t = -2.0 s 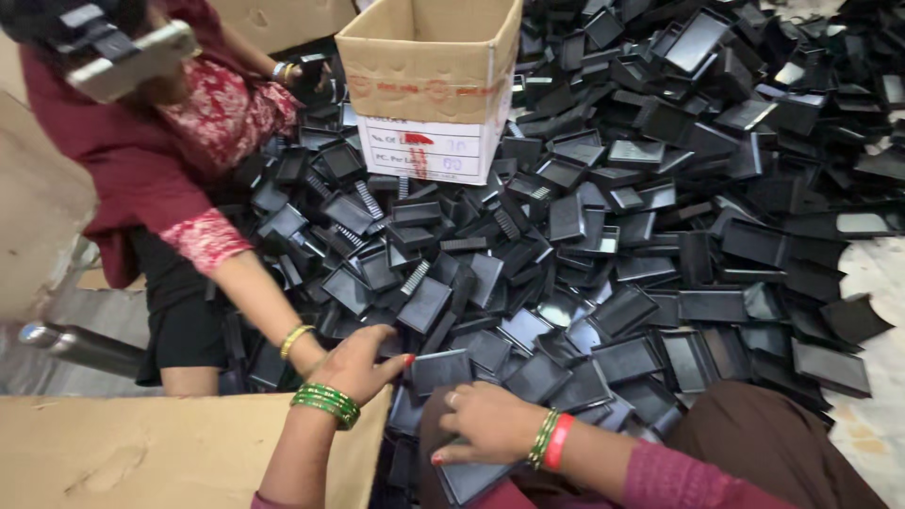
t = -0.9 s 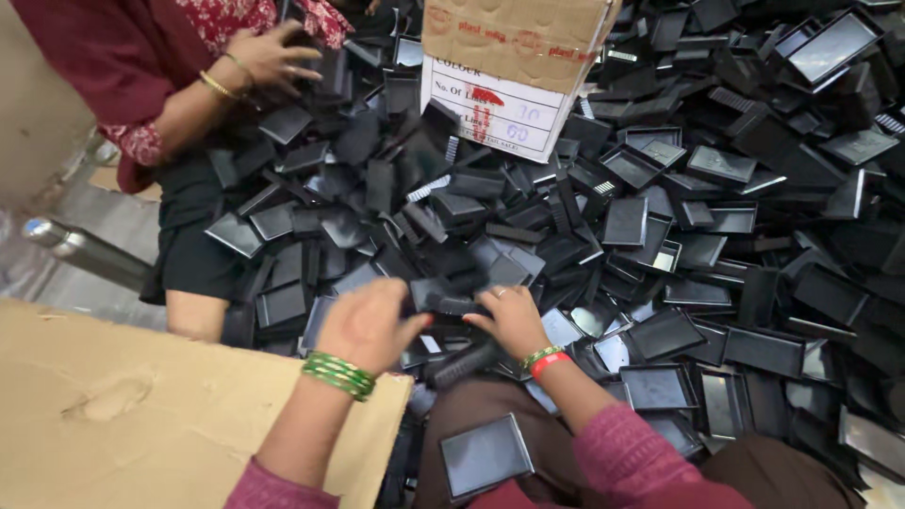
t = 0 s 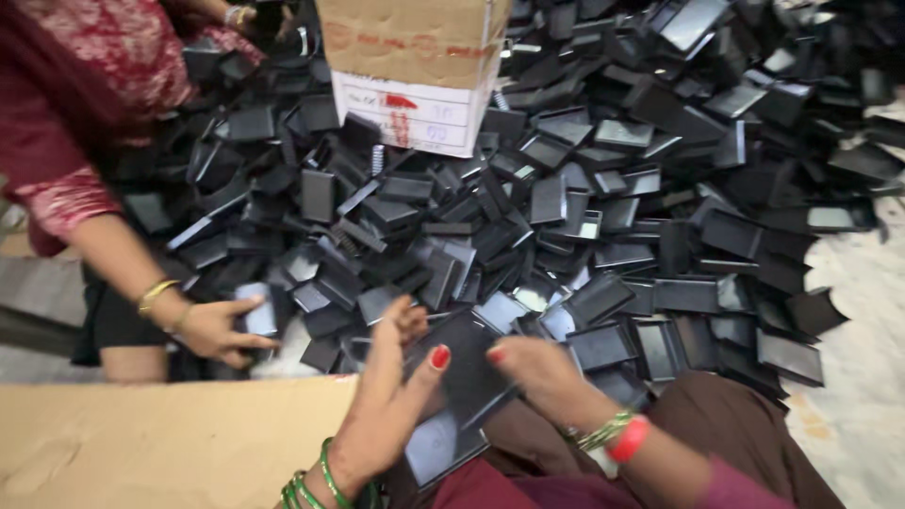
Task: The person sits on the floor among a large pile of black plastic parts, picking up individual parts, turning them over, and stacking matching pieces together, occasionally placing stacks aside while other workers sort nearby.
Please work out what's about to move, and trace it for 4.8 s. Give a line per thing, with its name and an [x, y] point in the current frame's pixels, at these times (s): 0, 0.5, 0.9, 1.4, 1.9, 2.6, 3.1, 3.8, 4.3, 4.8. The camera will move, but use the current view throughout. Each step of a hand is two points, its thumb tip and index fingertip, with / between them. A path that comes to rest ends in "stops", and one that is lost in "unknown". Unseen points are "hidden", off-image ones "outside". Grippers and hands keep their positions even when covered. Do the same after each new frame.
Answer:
black plastic tray half: [464, 365] [393, 351] [396, 351] [419, 386] [410, 358] [412, 354] [417, 359] [427, 348] [478, 388] [478, 378]
black plastic case lid: hidden [451, 335] [484, 319] [438, 367] [426, 347] [420, 351] [425, 356] [432, 348] [480, 389] [481, 378]
left hand: [401, 324]/[377, 287] [344, 297]/[403, 307] [347, 294]/[418, 313] [412, 314]/[446, 320] [379, 309]/[421, 306] [373, 312]/[406, 300] [379, 320]/[412, 306] [425, 337]/[433, 329] [474, 405]/[468, 398] [471, 395]/[468, 383]
right hand: [511, 350]/[501, 359] [475, 336]/[480, 323] [498, 319]/[503, 303] [449, 318]/[435, 298] [443, 360]/[438, 292] [414, 371]/[416, 301] [422, 382]/[415, 311] [445, 346]/[451, 300] [489, 351]/[494, 346] outside

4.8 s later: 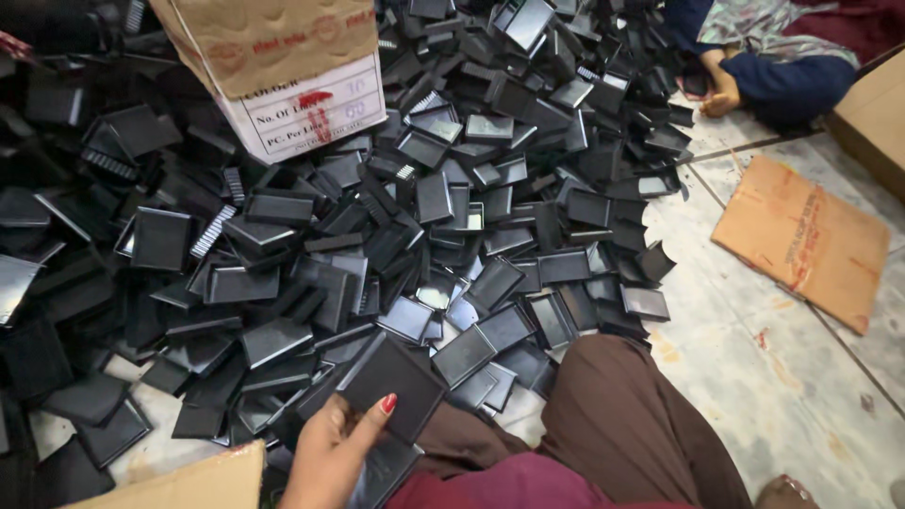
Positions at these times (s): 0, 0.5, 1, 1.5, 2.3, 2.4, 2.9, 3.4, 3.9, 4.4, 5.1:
black plastic tray half: [389, 389] [349, 356] [392, 460] [355, 495] [337, 467] stops
black plastic case lid: [392, 387] [350, 353] [394, 458] [355, 492] [333, 465] stops
black plastic tray half: hidden [492, 281] [492, 281] [492, 282] [358, 402] [348, 394] [324, 374] [300, 374] [314, 353] stops
left hand: [386, 407]/[382, 395] [357, 367]/[363, 357] [402, 457]/[382, 442] [382, 476]/[358, 424] [376, 362]/[338, 359] [358, 355]/[320, 353] [305, 332]/[318, 336] [305, 340]/[264, 343] [303, 329]/[288, 316] [311, 324]/[312, 315] [311, 320]/[322, 325]
right hand: outside [597, 255]/[590, 227] [525, 305]/[514, 278] [494, 285]/[499, 269] [398, 374]/[380, 354] [426, 314]/[413, 301] [508, 268]/[510, 255] [512, 326]/[496, 291] [493, 316]/[495, 297] [493, 308]/[495, 295] [524, 252]/[537, 252]

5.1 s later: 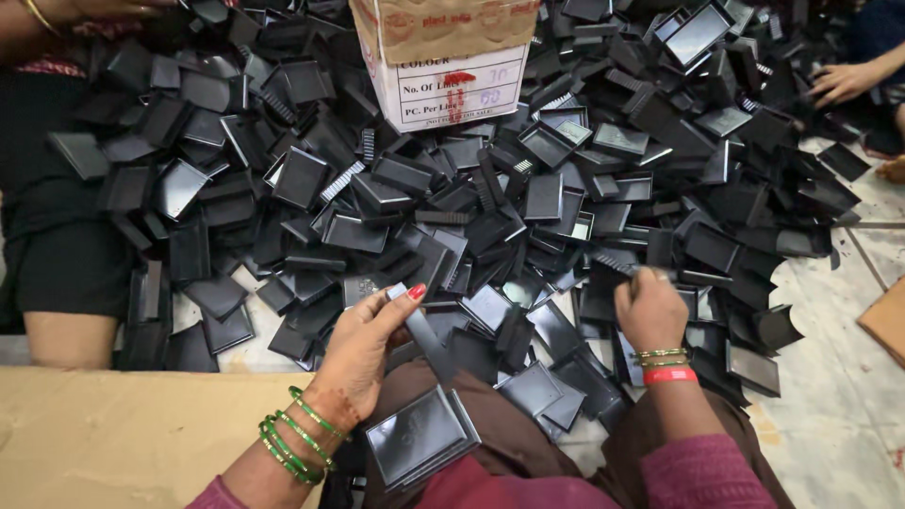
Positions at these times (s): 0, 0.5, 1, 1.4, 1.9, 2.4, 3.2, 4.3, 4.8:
black plastic case with logo: [430, 440] [430, 440] [430, 440] [430, 440] [430, 440] [423, 441] [427, 351] outside hidden
black plastic tray half: [417, 437] [417, 437] [417, 437] [417, 437] [417, 437] [420, 436] [433, 350] outside hidden
black plastic case lid: [416, 434] [416, 434] [416, 434] [416, 434] [416, 434] [420, 433] [432, 349] outside hidden
black plastic tray half: [421, 334] [390, 337] [403, 337] [400, 344] [403, 316] [551, 287] [504, 352] outside hidden
black ribbed plastic case half: [617, 263] [420, 305] [412, 334] [404, 344] [406, 318] [551, 287] [504, 352] outside hidden
left hand: [414, 295]/[420, 302] [382, 279]/[414, 282] [399, 294]/[395, 275] [382, 293]/[398, 281] [403, 278]/[388, 292] [443, 408]/[411, 347] [436, 319]/[403, 338] [467, 330]/[393, 266] [439, 352]/[394, 301]
right hand: [624, 284]/[638, 287] [415, 312]/[441, 277] [422, 307]/[415, 277] [422, 312]/[404, 284] [417, 336]/[411, 297] [561, 294]/[544, 283] [515, 334]/[480, 337] outside [430, 260]/[449, 224]

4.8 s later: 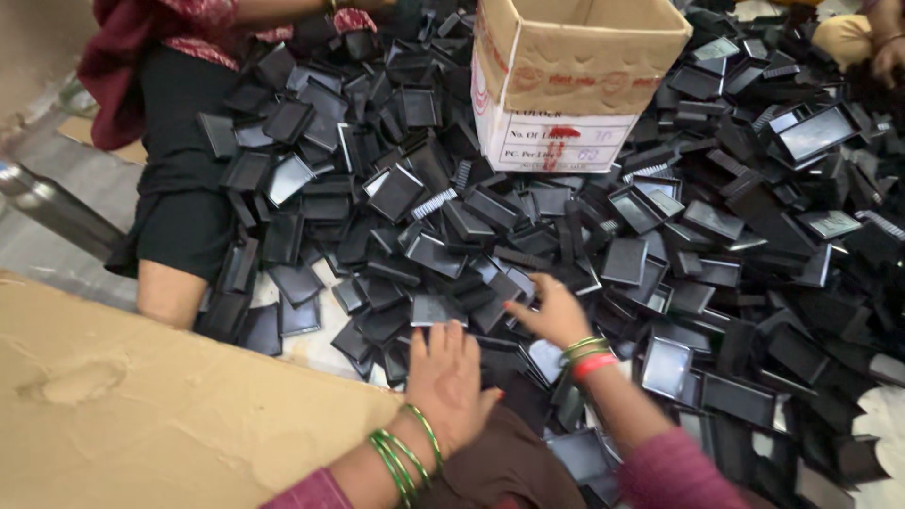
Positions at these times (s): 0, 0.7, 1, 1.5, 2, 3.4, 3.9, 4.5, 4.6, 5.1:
black ribbed plastic tray: hidden [496, 337] [504, 363] [502, 405] [477, 362] [482, 357] [505, 369] [533, 412] [533, 412] hidden
black plastic case lid: hidden hidden hidden hidden [570, 333] [492, 353] [508, 368] [535, 411] [535, 411] hidden
black plastic case half: hidden hidden hidden hidden hidden hidden hidden [597, 382] [597, 385] [646, 346]
left hand: [498, 396]/[465, 334] [491, 387]/[448, 309] [491, 374]/[451, 302] [505, 342]/[520, 362] [469, 303]/[484, 336] [466, 306]/[492, 313] [501, 363]/[478, 369] [432, 367]/[429, 353] [445, 352]/[438, 334] [487, 451]/[480, 427]
right hand: [501, 300]/[526, 270] [501, 326]/[508, 292] [511, 325]/[506, 312] [534, 358]/[542, 328] [587, 341]/[582, 307] [488, 350]/[500, 303] [522, 334]/[521, 354] [576, 385]/[610, 361] [579, 398]/[611, 368] [651, 357]/[637, 329]

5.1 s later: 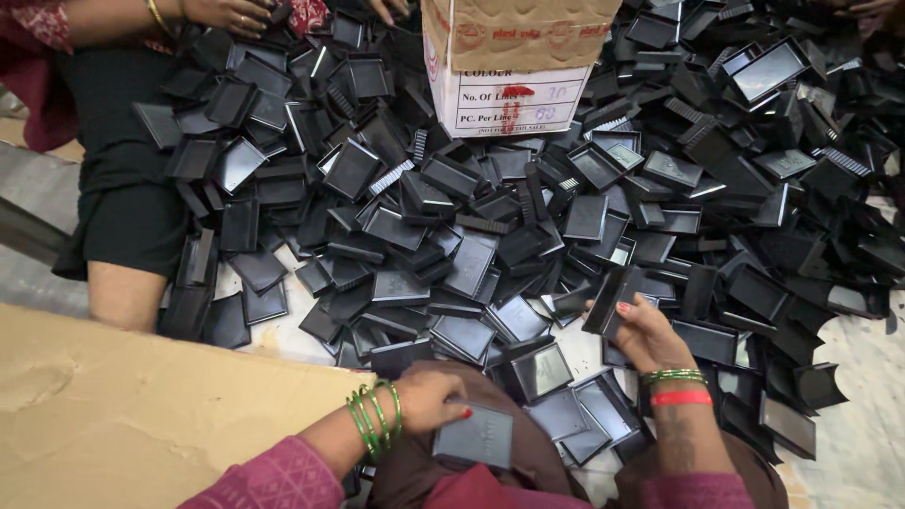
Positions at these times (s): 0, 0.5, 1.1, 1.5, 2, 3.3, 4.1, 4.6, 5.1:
black plastic case half: [612, 300] [580, 376] [572, 330] [582, 345] [580, 344] [548, 406] [608, 382] [567, 367] outside
black ribbed plastic tray: [471, 263] [482, 249] [557, 308] [577, 342] [616, 367] [564, 418] [625, 394] [576, 370] outside
closed black plastic case: [474, 437] [544, 412] [544, 412] [544, 412] hidden [536, 358] [539, 352] [546, 364] outside
left hand: [465, 415]/[458, 394] [484, 270]/[456, 246] [540, 319]/[522, 289] [554, 322]/[537, 290] [567, 345]/[552, 303] [533, 377]/[522, 332] [533, 337]/[524, 328] [518, 321]/[520, 326] [523, 312]/[541, 332]
right hand: [616, 309]/[604, 285] [583, 388]/[590, 364] [583, 330]/[577, 308] [586, 327]/[582, 282] [585, 352]/[602, 297] [539, 405]/[563, 385] [598, 381]/[593, 355] [580, 352]/[569, 342] outside

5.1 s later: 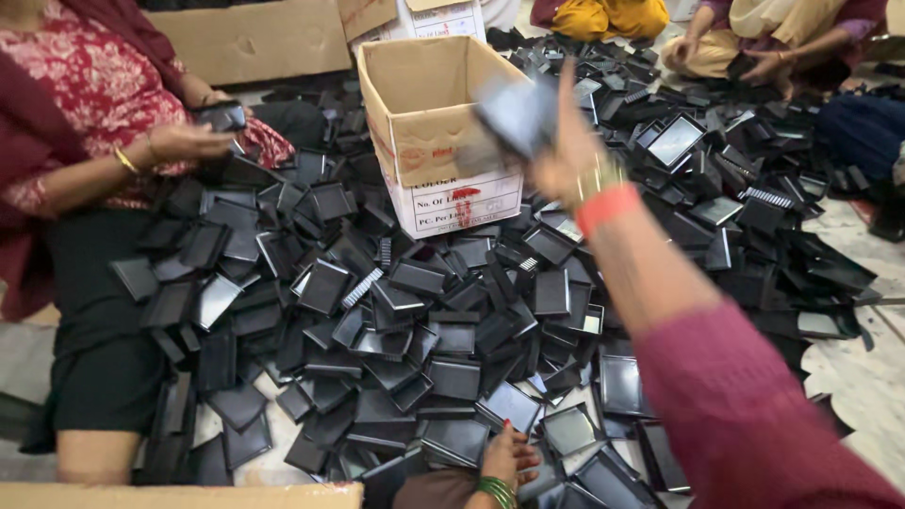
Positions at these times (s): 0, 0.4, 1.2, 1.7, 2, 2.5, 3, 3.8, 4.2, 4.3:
black plastic tray half: hidden hidden [528, 421] [495, 444] [504, 449] [521, 462] [519, 458] [567, 505] [636, 501] [636, 501]
black ribbed plastic case half: hidden hidden hidden hidden [632, 404] [539, 434] [525, 458] [571, 505] [636, 500] [636, 500]
left hand: [509, 398]/[532, 416] [535, 410]/[537, 424] [527, 436]/[503, 416] [489, 454]/[508, 423] [475, 413]/[514, 423] [512, 430]/[541, 430] [501, 428]/[529, 424] [554, 465]/[525, 467] [548, 503]/[529, 437] [545, 498]/[528, 433]
right hand: [558, 77]/[518, 94] [544, 283]/[539, 255] [600, 489]/[578, 426] [631, 446]/[667, 405] [624, 410]/[630, 385] [533, 432]/[551, 393] [524, 445]/[524, 407] [568, 507]/[572, 486] [618, 448]/[653, 426] [623, 451]/[660, 425]

